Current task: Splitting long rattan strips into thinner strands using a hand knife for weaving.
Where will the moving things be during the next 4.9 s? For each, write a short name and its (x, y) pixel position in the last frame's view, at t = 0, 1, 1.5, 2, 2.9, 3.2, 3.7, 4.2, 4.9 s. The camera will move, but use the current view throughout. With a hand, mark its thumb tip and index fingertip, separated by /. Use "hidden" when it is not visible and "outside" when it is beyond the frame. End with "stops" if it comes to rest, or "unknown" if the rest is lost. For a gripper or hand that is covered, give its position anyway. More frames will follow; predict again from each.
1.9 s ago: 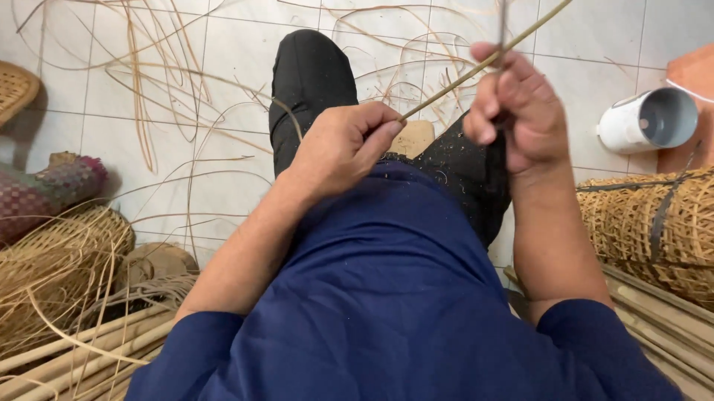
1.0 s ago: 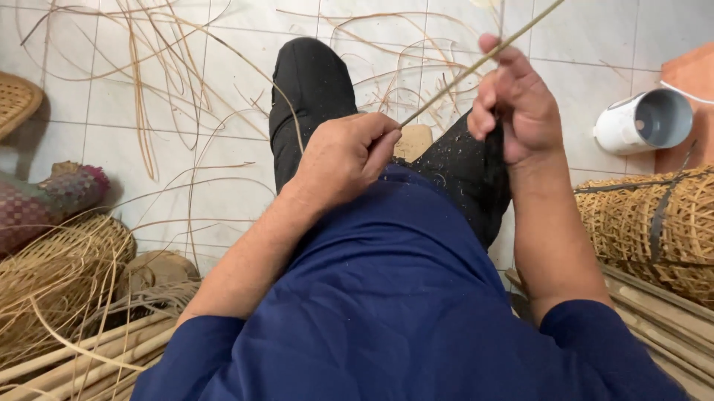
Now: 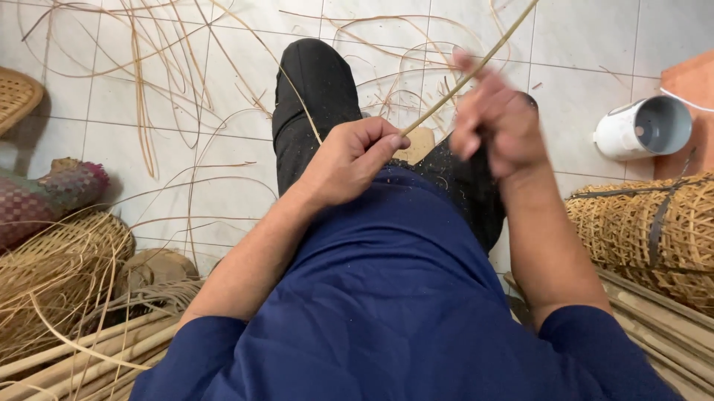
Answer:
long thin rattan strip: (424, 117) (426, 108) (419, 101) (419, 100) (416, 107) (422, 97) (417, 93) (422, 110) (420, 110)
black-handled knife: (474, 91) (416, 134) (415, 125) (408, 125) (405, 132) (413, 126) (416, 127) (437, 117) (439, 118)
left hand: (396, 140)/(401, 156) (398, 138)/(409, 135) (398, 135)/(414, 134) (412, 129)/(414, 144) (405, 134)/(403, 147) (401, 125)/(396, 139) (389, 126)/(398, 110) (397, 135)/(408, 124) (398, 133)/(405, 127)
right hand: (472, 95)/(461, 56) (425, 152)/(409, 106) (418, 138)/(404, 91) (409, 144)/(405, 87) (403, 147)/(404, 102) (403, 136)/(402, 97) (417, 147)/(413, 108) (438, 137)/(418, 92) (440, 137)/(414, 94)

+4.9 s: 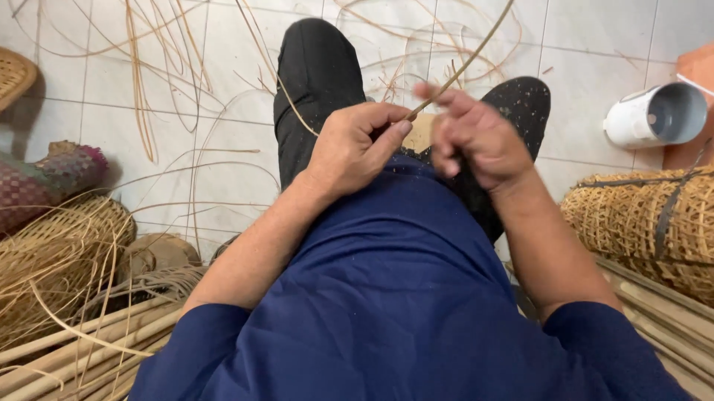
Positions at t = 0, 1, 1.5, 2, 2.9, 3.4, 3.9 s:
black-handled knife: (444, 114) (480, 95) (499, 75) (432, 106) (491, 91) (436, 113) (411, 123)
left hand: (402, 128)/(410, 122) (398, 128)/(401, 134) (396, 127)/(396, 134) (401, 126)/(413, 121) (393, 129)/(405, 118) (399, 132)/(413, 127) (420, 124)/(415, 137)
right hand: (445, 133)/(419, 88) (480, 93)/(462, 58) (501, 83)/(490, 41) (432, 115)/(420, 80) (492, 92)/(474, 53) (441, 124)/(430, 82) (416, 141)/(409, 95)

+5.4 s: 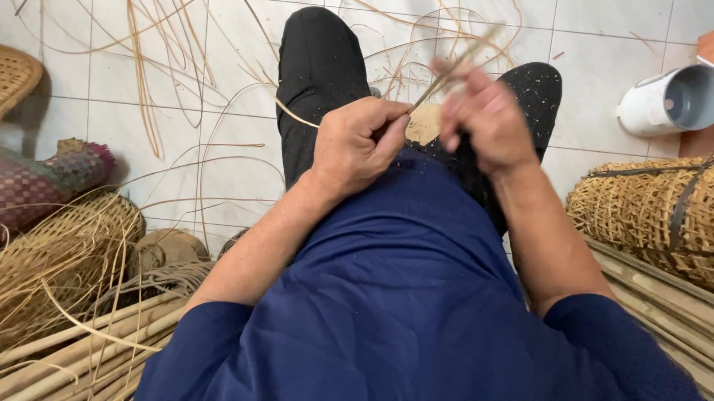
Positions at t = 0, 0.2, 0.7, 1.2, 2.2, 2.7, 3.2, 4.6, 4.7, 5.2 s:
long thin rattan strip: (422, 99) (423, 96) (427, 100) (414, 103) (431, 101) (431, 97) (433, 100) (428, 93) (428, 92) (435, 90)
black-handled knife: (452, 95) (479, 86) (420, 123) (472, 98) (517, 74) (517, 66) (483, 80) (416, 115) (416, 115) (425, 110)
left hand: (402, 120)/(408, 115) (399, 116)/(407, 108) (404, 110)/(405, 109) (398, 113)/(403, 108) (403, 122)/(396, 128) (397, 122)/(393, 128) (403, 122)/(409, 133) (414, 127)/(430, 106) (412, 127)/(422, 125) (410, 122)/(411, 126)
right hand: (446, 100)/(431, 60) (483, 99)/(456, 56) (432, 136)/(417, 84) (471, 113)/(441, 64) (513, 68)/(502, 30) (515, 63)/(511, 14) (481, 93)/(462, 39) (418, 137)/(413, 78) (417, 137)/(413, 75) (423, 126)/(415, 77)

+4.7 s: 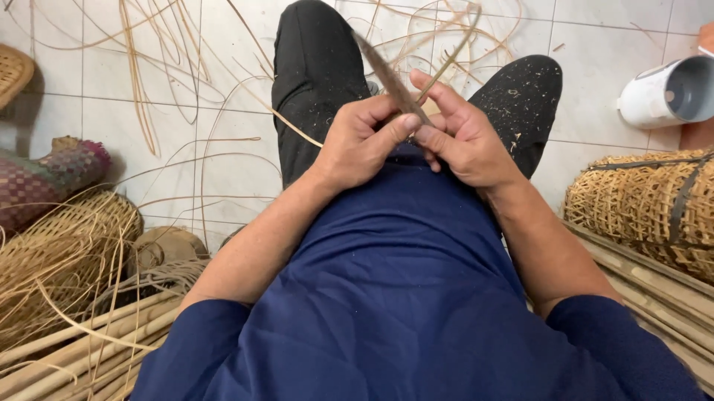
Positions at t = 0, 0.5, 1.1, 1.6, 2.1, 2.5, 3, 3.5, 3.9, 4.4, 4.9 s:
long thin rattan strip: (427, 88) (435, 87) (425, 89) (429, 102) (426, 108) (437, 97) (446, 103) (437, 91) stops
black-handled knife: (415, 111) (425, 107) (483, 76) (442, 110) (438, 112) (433, 116) (437, 116) (426, 110) (419, 111) (419, 115) (420, 121)
left hand: (411, 124)/(421, 122) (410, 119)/(410, 123) (398, 113)/(406, 111) (407, 121)/(407, 125) (404, 127)/(404, 132) (403, 122)/(409, 130) (410, 126)/(409, 134) (407, 124)/(419, 121) (417, 118)/(418, 130) (430, 117)/(434, 125) (408, 116)/(423, 105)
right hand: (416, 134)/(412, 71) (422, 123)/(414, 73) (483, 88)/(466, 41) (443, 135)/(420, 83) (443, 134)/(425, 89) (438, 132)/(425, 100) (444, 130)/(426, 91) (428, 125)/(418, 77) (417, 127)/(410, 76) (418, 131)/(406, 78) (420, 137)/(409, 76)

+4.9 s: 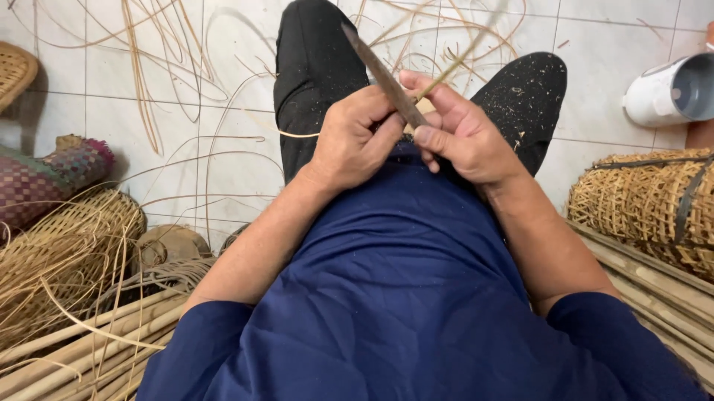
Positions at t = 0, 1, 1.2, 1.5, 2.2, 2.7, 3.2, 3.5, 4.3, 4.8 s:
black-handled knife: (415, 119) (418, 105) (455, 91) (440, 114) (429, 121) (477, 82) (458, 92) (527, 52) (486, 68) (428, 107)
left hand: (402, 114)/(417, 104) (404, 112)/(401, 117) (400, 114)/(409, 106) (402, 113)/(411, 114) (400, 119)/(406, 120) (394, 111)/(411, 118) (411, 120)/(418, 123) (391, 108)/(392, 109) (407, 127)/(407, 135) (420, 115)/(428, 103)
right hand: (415, 136)/(403, 75) (415, 126)/(410, 66) (451, 104)/(438, 56) (447, 126)/(427, 73) (437, 136)/(409, 86) (477, 80)/(468, 42) (462, 105)/(437, 64) (540, 51)/(520, 5) (485, 74)/(479, 27) (429, 119)/(420, 75)

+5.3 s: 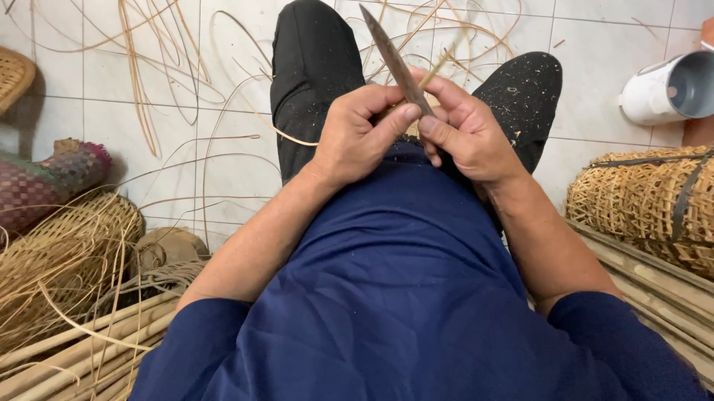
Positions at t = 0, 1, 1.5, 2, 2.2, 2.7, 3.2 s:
long thin rattan strip: (427, 79) (424, 84) (426, 96) stops
black-handled knife: (421, 105) (419, 114) (467, 103) (413, 130) (512, 61) (505, 71) (474, 88)
left hand: (413, 114)/(419, 99) (403, 110)/(414, 109) (395, 116)/(393, 126) (391, 120)/(403, 124) (393, 116)/(395, 133) (397, 119)/(402, 131) (395, 118)/(392, 126)
right hand: (418, 124)/(407, 70) (423, 125)/(411, 77) (463, 109)/(454, 52) (419, 148)/(397, 99) (507, 61)/(511, 10) (506, 63)/(497, 14) (471, 113)/(446, 70)

